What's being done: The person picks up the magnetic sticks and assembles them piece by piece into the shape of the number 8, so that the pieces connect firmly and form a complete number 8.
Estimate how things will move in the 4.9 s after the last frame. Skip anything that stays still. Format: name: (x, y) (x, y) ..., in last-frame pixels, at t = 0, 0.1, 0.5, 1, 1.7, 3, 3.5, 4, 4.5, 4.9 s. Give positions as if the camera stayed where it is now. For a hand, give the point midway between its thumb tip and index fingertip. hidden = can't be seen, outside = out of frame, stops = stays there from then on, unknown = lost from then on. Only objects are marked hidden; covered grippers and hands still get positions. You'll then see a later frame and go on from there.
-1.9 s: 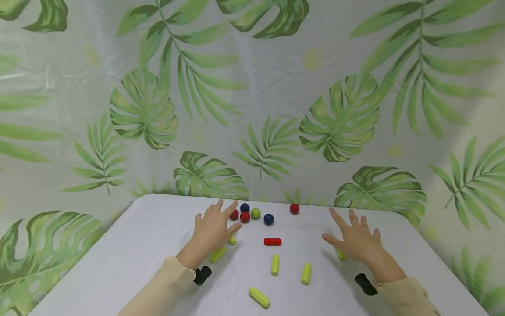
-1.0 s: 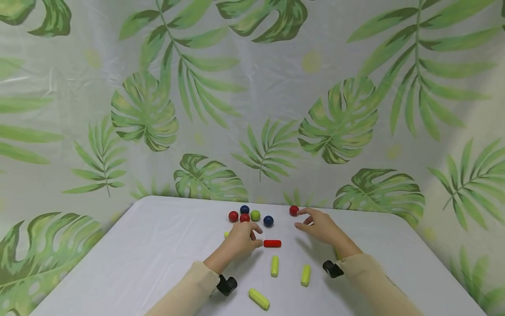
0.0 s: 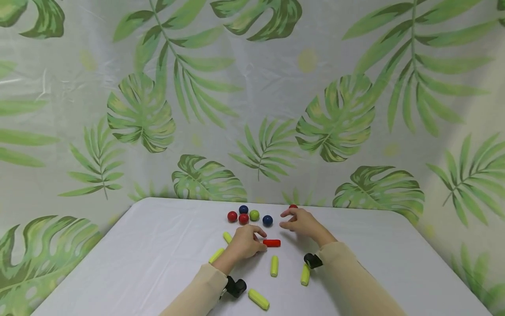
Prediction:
red magnetic stick: (271, 243) (271, 243) (271, 243) (271, 243) (272, 243) (272, 244) (269, 238) (271, 235) (275, 235) (277, 235)
blue magnetic ball: (267, 221) (267, 221) (267, 221) (267, 221) (268, 221) (271, 221) (283, 225) (294, 232) stops
left hand: (270, 241) (270, 242) (271, 242) (271, 243) (271, 243) (271, 242) (269, 238) (271, 235) (275, 234) (277, 234)
right hand: (284, 220) (283, 221) (281, 220) (276, 219) (274, 219) (274, 221) (286, 224) (297, 232) stops

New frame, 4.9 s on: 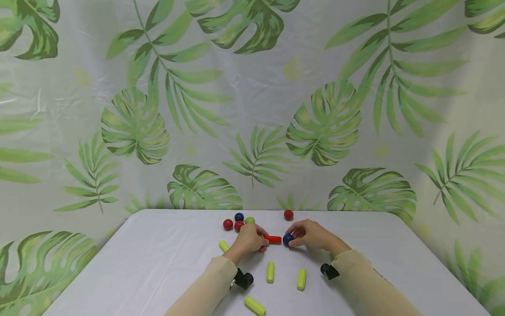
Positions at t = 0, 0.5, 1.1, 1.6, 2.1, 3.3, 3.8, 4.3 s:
left hand: (272, 239) (273, 239) (273, 239) (273, 239) (263, 223) (244, 210) (246, 213) (247, 215)

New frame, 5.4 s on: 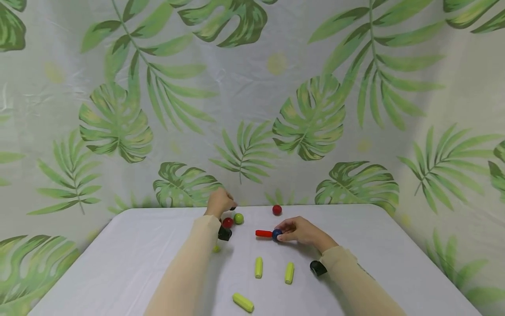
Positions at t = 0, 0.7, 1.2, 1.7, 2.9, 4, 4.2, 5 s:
blue magnetic ball: (232, 207) (234, 209) (238, 218) (242, 229) (250, 235) stops
left hand: (239, 204) (241, 205) (243, 216) (248, 225) (255, 232) stops
right hand: (280, 234) (280, 233) (279, 234) (279, 233) (279, 234) (278, 233) (276, 233) (267, 234)

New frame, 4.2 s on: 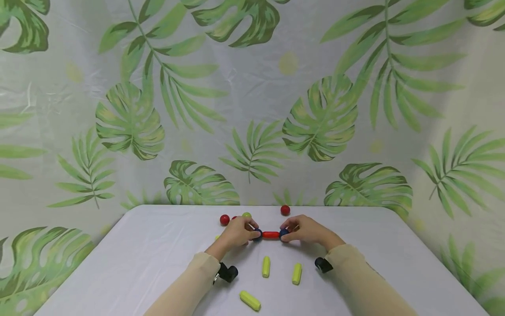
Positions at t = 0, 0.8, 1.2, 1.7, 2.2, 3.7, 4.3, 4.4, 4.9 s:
yellow-green magnetic stick: (250, 300) (250, 300) (250, 300) (250, 300) (250, 300) (250, 298) (249, 265) (251, 259) (254, 249)
left hand: (262, 231) (264, 230) (262, 228) (262, 241) (256, 289) (253, 296) (253, 264) (254, 260) (258, 249)
right hand: (284, 234) (275, 234) stops

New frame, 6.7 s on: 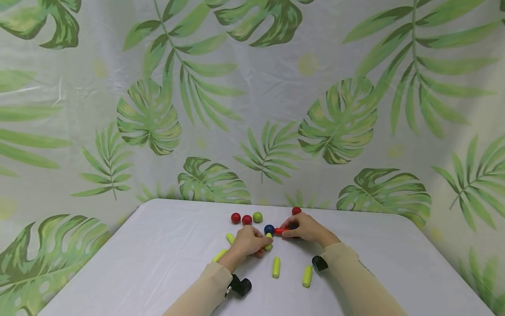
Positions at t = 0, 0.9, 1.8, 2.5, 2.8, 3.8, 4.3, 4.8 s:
left hand: (273, 242) (273, 242) (264, 217) (266, 211) (264, 214) (269, 213) (272, 211) (272, 215)
right hand: (285, 232) (274, 228) stops

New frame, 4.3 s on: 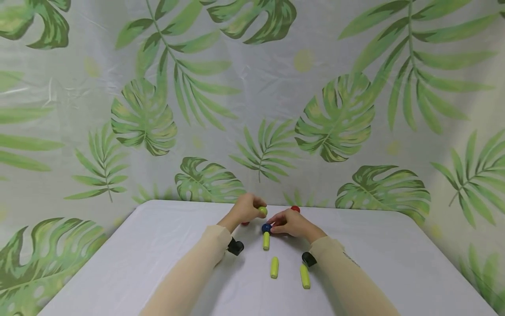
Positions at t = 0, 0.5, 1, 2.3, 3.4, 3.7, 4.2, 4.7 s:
yellow-green magnetic ball: (262, 212) (263, 217) (263, 237) (265, 252) stops
left hand: (269, 211) (270, 215) (269, 235) (269, 250) stops
right hand: (273, 226) (273, 226) (272, 226) (273, 227) (271, 225) (273, 225) (278, 250) (276, 263)

